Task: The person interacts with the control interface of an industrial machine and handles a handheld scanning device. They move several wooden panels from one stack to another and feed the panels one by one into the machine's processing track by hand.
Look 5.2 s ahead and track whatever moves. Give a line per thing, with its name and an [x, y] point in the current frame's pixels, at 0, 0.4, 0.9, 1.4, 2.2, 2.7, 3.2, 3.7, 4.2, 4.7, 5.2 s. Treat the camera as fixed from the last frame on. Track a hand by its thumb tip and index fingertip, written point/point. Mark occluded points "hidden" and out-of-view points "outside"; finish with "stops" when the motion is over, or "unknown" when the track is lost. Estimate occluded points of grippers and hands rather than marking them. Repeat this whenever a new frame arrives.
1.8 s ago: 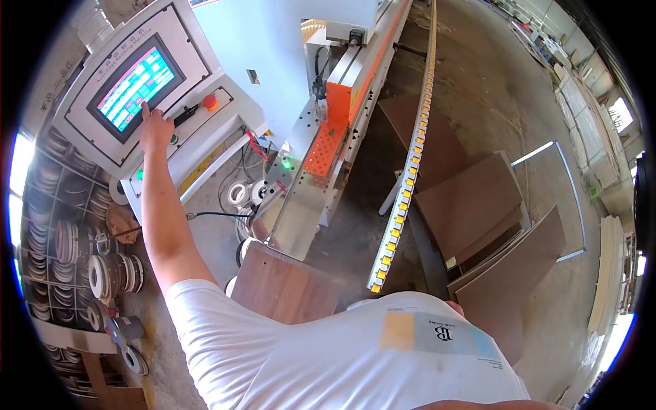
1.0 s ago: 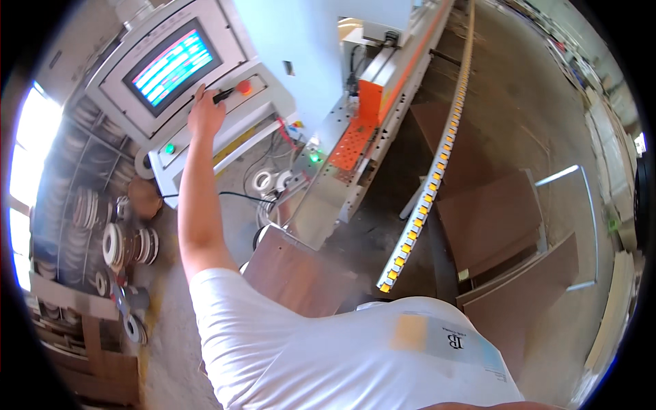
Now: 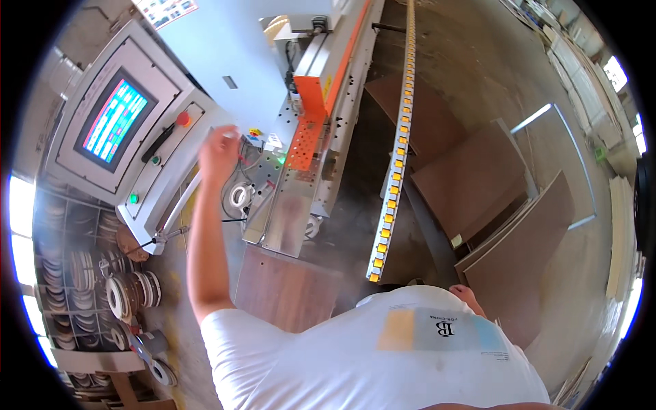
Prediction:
long brown wooden panel: [516, 256] [516, 256] [516, 256] [507, 276] [516, 282] [506, 304] [527, 315] [531, 264] [505, 242] [472, 239] [463, 232]
left hand: [236, 139]/[235, 132] [424, 257]/[425, 251] [441, 300]/[438, 296] [455, 262]/[452, 253] [446, 288]/[442, 283] [463, 274]/[449, 275] [493, 269]/[489, 275] [487, 259]/[486, 260] [473, 275]/[472, 264] [449, 285]/[449, 273] [421, 263]/[411, 264]
right hand: [451, 288]/[451, 290] [455, 301]/[452, 303] [465, 321]/[462, 325] [479, 318]/[470, 322] [438, 327]/[427, 329] [405, 375]/[394, 374] outside outside [539, 349]/[532, 347] [524, 296]/[530, 290] [516, 295]/[529, 276]

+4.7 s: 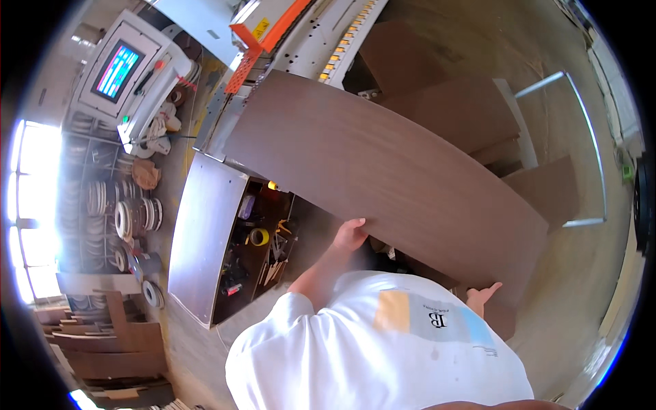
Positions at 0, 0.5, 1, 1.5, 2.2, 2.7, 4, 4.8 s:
long brown wooden panel: [390, 169] [370, 155] [359, 141] [393, 110] [481, 97] stops
long brown wooden panel: [543, 193] [543, 193] [543, 193] [543, 193] [543, 193] [467, 229] [446, 289] [452, 213]
left hand: [362, 220]/[370, 210] [329, 186]/[325, 187] [329, 173]/[324, 175] [346, 134]/[340, 140] [386, 196]/[386, 196] [395, 220]/[393, 207] [429, 244]/[426, 250] [402, 233]/[412, 234]
right hand: [482, 278]/[494, 274] [466, 269]/[490, 252] [496, 236]/[489, 235] [505, 200]/[498, 200] [403, 253]/[393, 257] [404, 267]/[396, 265] [317, 373]/[313, 363] [394, 384]/[389, 390]

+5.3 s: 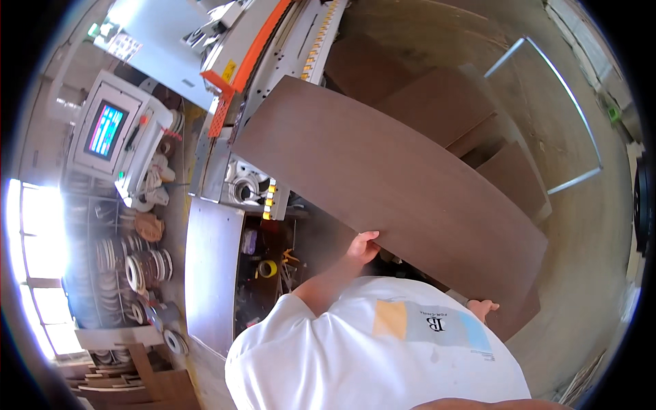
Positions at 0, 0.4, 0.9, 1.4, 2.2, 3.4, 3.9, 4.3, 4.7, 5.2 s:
long brown wooden panel: [400, 179] [369, 174] [350, 162] [357, 138] [422, 30] [422, 30] [422, 30] [422, 30] [422, 30] hidden
short plain brown panel: [512, 179] [512, 179] [512, 179] [512, 179] [512, 179] [456, 225] [467, 238] [476, 281] [475, 243] [378, 175]
left hand: [377, 233]/[383, 221] [348, 220]/[351, 213] [322, 201]/[326, 201] [327, 175]/[332, 177] [357, 189]/[358, 192] [396, 220]/[395, 211] [388, 276]/[387, 273] [446, 262]/[442, 265] [449, 257]/[447, 254] [369, 226]/[368, 223]
right hand: [484, 299]/[491, 297] [492, 259]/[496, 257] [496, 223]/[487, 220] [503, 196]/[494, 195] [397, 248]/[390, 253] [419, 264]/[410, 267] [410, 295]/[402, 290] [426, 363]/[422, 351] [458, 349]/[451, 340] [479, 249]/[472, 251]

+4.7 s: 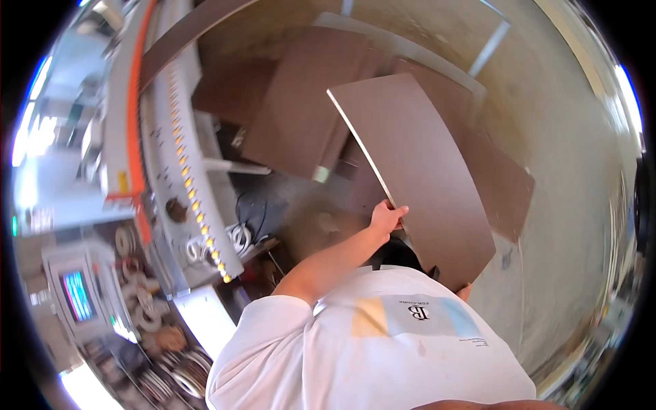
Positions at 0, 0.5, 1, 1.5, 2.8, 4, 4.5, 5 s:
short plain brown panel: [425, 174] [288, 182] [230, 223] [216, 212] [190, 63] stops
short plain brown panel: [302, 102] [302, 102] [302, 102] [302, 102] [308, 133] [307, 136] [375, 166] [408, 179]
left hand: [406, 207]/[403, 204] [311, 231]/[310, 228] [252, 263]/[247, 264] [245, 258]/[236, 254] [271, 168]/[274, 170] [265, 212]/[272, 212] [351, 235]/[361, 240] [336, 170]/[349, 162]
right hand: [478, 275]/[467, 270] [433, 177]/[429, 182] [330, 189]/[335, 179] [314, 175]/[323, 167] [430, 290]/[431, 290] [401, 268]/[401, 270] [391, 240]/[390, 234] [434, 256]/[435, 244]

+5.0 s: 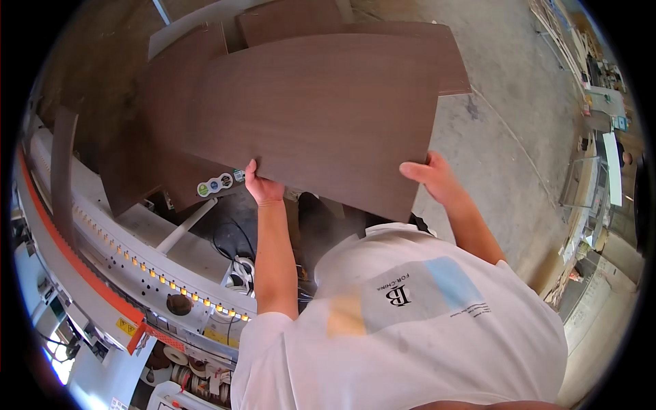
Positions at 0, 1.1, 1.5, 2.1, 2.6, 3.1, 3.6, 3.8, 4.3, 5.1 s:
short plain brown panel: [318, 118] [221, 265] [201, 284] [172, 267] [147, 250] [113, 218] stops
brown panel with white label: [292, 18] [292, 18] [292, 18] [292, 18] [292, 18] [292, 18] [295, 92] [299, 95] [345, 91] [308, 147]
left hand: [253, 161]/[259, 143] [262, 275]/[256, 268] [249, 282]/[252, 272] [220, 275]/[227, 267] [188, 258]/[192, 249] [299, 175]/[305, 176] [299, 167]/[306, 168] [297, 178]/[303, 179] [353, 179]/[356, 180] [306, 196]/[300, 190]
right hand: [403, 168]/[396, 153] [296, 161]/[295, 146] [256, 194]/[254, 173] [214, 181]/[217, 167] [300, 180]/[307, 181] [407, 182]/[408, 186] [411, 207]/[411, 209] [397, 210]/[397, 210] [390, 169]/[380, 173] [441, 147]/[430, 153]

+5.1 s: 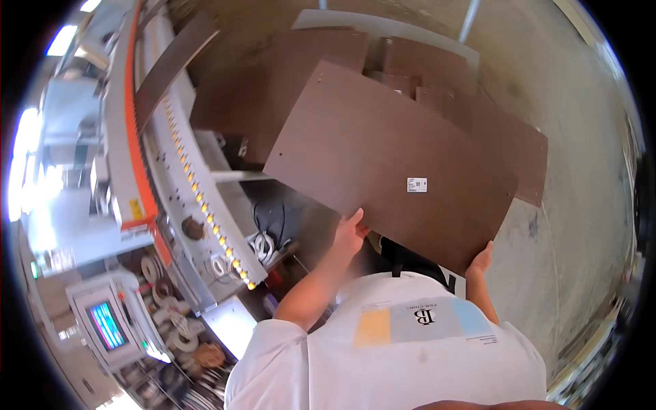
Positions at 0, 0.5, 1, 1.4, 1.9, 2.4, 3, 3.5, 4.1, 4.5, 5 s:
brown panel with white label: [395, 169] [291, 214] [237, 233] [225, 229] [217, 190] [163, 84] stops
brown panel with round stickers: [287, 77] [287, 77] [287, 77] [287, 77] [287, 77] [287, 77] [287, 77] [300, 91] [328, 118] [382, 146] [303, 180]
left hand: [364, 212]/[361, 205] [298, 259]/[299, 252] [279, 260]/[287, 256] [264, 254]/[275, 248] [246, 220]/[257, 217] [248, 203]/[257, 202] [278, 167]/[280, 173] [281, 171]/[286, 173] [345, 230]/[358, 233] [343, 162]/[354, 157] [334, 234]/[331, 215]
right hand: [491, 240]/[480, 241] [425, 174]/[424, 181] [333, 203]/[339, 182] [307, 195]/[317, 178] [285, 158]/[295, 148] [357, 220]/[360, 227] [420, 264]/[420, 268] [392, 248]/[395, 250] [379, 225]/[381, 220] [452, 222]/[453, 213] [455, 188]/[448, 189]

